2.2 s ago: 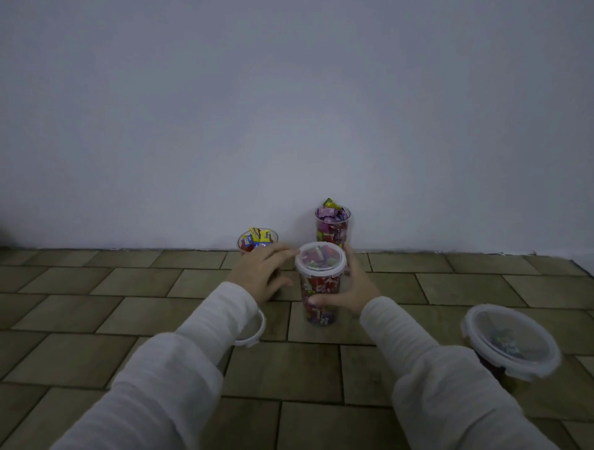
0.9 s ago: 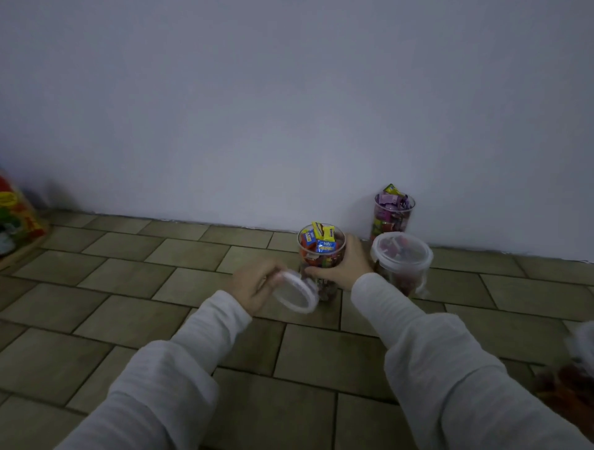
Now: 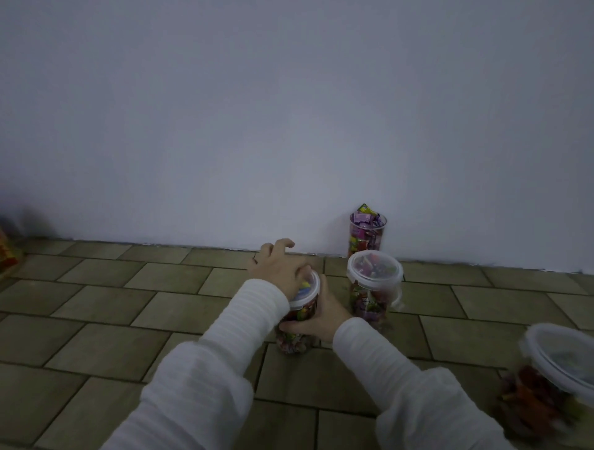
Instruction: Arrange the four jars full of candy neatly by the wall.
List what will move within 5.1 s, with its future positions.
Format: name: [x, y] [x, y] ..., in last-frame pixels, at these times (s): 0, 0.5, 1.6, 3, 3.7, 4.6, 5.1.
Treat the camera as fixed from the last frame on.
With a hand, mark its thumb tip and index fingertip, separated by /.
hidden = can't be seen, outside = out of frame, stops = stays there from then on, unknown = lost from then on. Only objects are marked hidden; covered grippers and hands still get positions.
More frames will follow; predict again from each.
jar topped with yellow and blue candy: [297, 315] [296, 312] [294, 303] [295, 296] stops
jar of purple candy: [366, 235] [366, 235] [366, 235] [366, 235] [372, 243] [410, 301] [415, 310]
clear round lid with white rim: [297, 287] [295, 281] [292, 275] stops
clear round lid with white rim: [394, 296] [394, 296] [394, 296] [389, 288] [386, 283] [408, 267] [412, 281]
left hand: [305, 263]/[310, 264] [281, 260]/[278, 263] [271, 291]/[280, 277] [408, 313]/[400, 296] [371, 296]/[374, 282] [409, 252]/[396, 240] [408, 263]/[394, 262]
right hand: [277, 328]/[299, 271] [280, 325]/[302, 279] [282, 322]/[304, 268] [395, 247]/[404, 242] [361, 252]/[375, 224] [398, 325]/[394, 271] [399, 332]/[393, 275]

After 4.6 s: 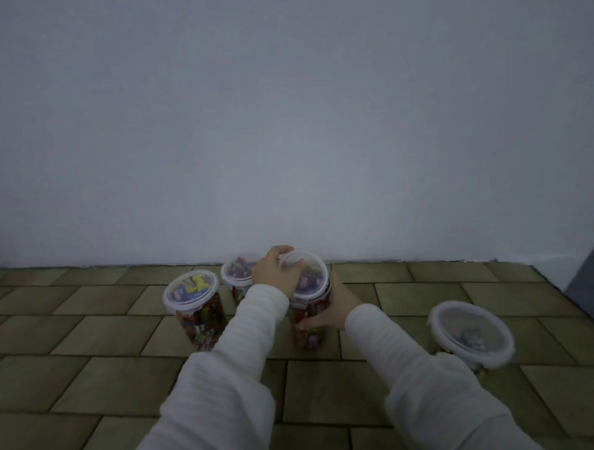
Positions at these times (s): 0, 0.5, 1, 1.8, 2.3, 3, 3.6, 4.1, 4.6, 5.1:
jar of mixed red and green candy: [240, 281] [240, 281] [240, 281] [240, 281] [240, 281] [240, 281] [257, 291] [284, 268] [294, 243] [292, 248]
jar of purple candy: [310, 306] [314, 314] [314, 316] [315, 318] [312, 316] [312, 317] [306, 297] [317, 267] [325, 245] [328, 245]
clear round lid with white rim: [303, 274] [310, 287] [310, 287] [312, 291] [309, 291] [310, 289] [304, 273] [319, 245] [327, 225] [329, 225]
left hand: [303, 259]/[294, 248] [304, 270]/[298, 269] [322, 274]/[319, 268] [336, 289]/[317, 269] [312, 314]/[314, 292] [306, 317]/[294, 276] [261, 291]/[265, 248] [279, 267]/[289, 231] [295, 241]/[298, 215] [283, 258]/[276, 238]
right hand: [295, 331]/[307, 277] [295, 338]/[305, 280] [295, 339]/[309, 278] [300, 344]/[311, 287] [302, 344]/[315, 285] [299, 347]/[324, 284] [298, 308]/[303, 269] [311, 272]/[319, 242] [318, 249]/[327, 223] [309, 251]/[319, 226]

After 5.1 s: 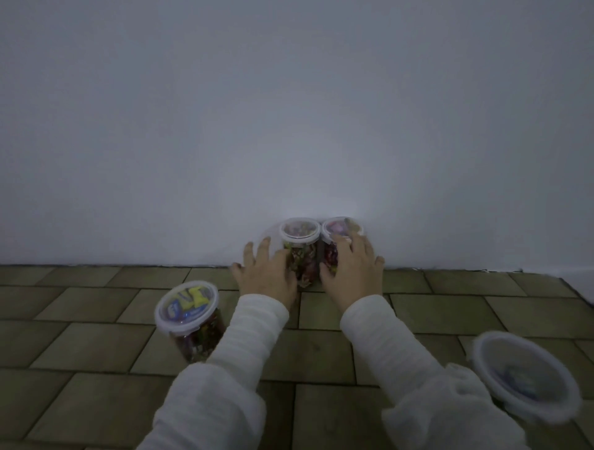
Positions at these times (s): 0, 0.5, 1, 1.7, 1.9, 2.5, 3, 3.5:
jar topped with yellow and blue candy: [194, 325] [196, 328] [303, 347] [369, 335] [382, 313] [395, 264] [393, 250] [395, 251]
jar of orange and red candy: [520, 385] [520, 385] [520, 385] [437, 337] [442, 317] [441, 267] [431, 252] [432, 254]
clear round lid with white rim: [187, 306] [190, 310] [300, 330] [373, 311] [387, 290] [400, 242] [397, 228] [399, 230]
left hand: [291, 269]/[285, 245] [233, 338]/[220, 282] [326, 338]/[324, 296] [373, 339]/[386, 289] [381, 370]/[388, 314] [395, 272]/[403, 246] [399, 248]/[404, 216] [406, 253]/[399, 214]
right hand: [323, 262]/[334, 233] [366, 319]/[365, 293] [451, 369]/[476, 320] [417, 352]/[429, 292] [423, 317]/[436, 268] [431, 269]/[437, 228] [422, 260]/[424, 219] [427, 250]/[427, 210]

